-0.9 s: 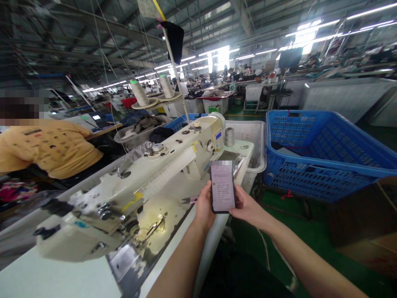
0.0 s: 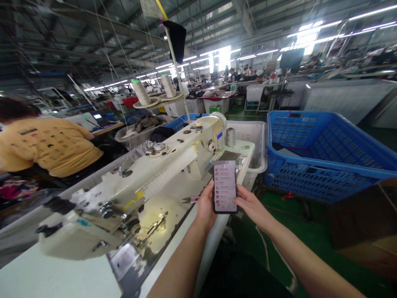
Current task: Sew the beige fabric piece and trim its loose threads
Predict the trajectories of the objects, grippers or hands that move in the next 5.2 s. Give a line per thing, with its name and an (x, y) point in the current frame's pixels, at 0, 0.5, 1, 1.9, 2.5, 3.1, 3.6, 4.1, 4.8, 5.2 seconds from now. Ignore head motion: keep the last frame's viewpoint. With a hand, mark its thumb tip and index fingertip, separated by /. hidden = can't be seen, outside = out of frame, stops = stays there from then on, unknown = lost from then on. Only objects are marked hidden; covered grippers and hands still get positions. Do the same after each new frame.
right hand: (231, 201)/(223, 187) (230, 198)/(223, 185) (231, 191)/(224, 186) (231, 190)/(224, 187) (228, 196)/(224, 188) (229, 200)/(224, 187) (229, 195)/(223, 186) (228, 195)/(222, 186) (235, 185)/(225, 186) (235, 186)/(226, 186)

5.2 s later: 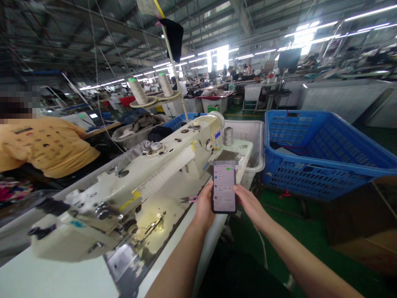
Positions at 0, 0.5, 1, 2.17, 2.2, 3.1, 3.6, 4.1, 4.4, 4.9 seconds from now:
right hand: (233, 186)/(225, 185) (232, 186)/(225, 184) (233, 186)/(224, 184) (225, 204)/(223, 187) (226, 205)/(223, 187) (227, 211)/(225, 179) stops

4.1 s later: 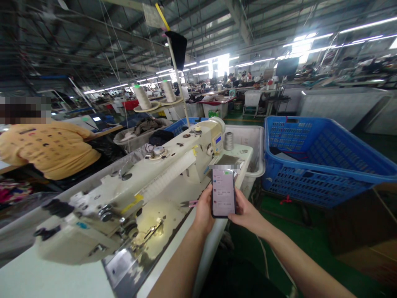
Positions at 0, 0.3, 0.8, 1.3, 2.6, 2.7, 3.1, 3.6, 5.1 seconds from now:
right hand: (227, 217)/(226, 183) (228, 216)/(226, 183) (229, 217)/(226, 184) (228, 217)/(225, 187) (227, 214)/(224, 189) (227, 215)/(224, 188) (228, 216)/(224, 188) (227, 216)/(224, 189) (229, 195)/(223, 190)

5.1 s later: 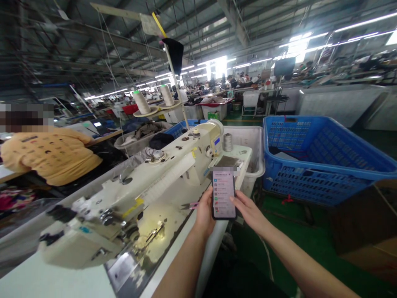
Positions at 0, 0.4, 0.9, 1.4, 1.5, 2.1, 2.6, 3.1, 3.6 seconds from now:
right hand: (229, 197)/(223, 192) (229, 202)/(224, 193) (228, 205)/(224, 192) (228, 207)/(224, 193) (228, 208)/(224, 193) (228, 205)/(224, 193) (231, 200)/(225, 193) (228, 219)/(226, 190) (227, 216)/(231, 186)

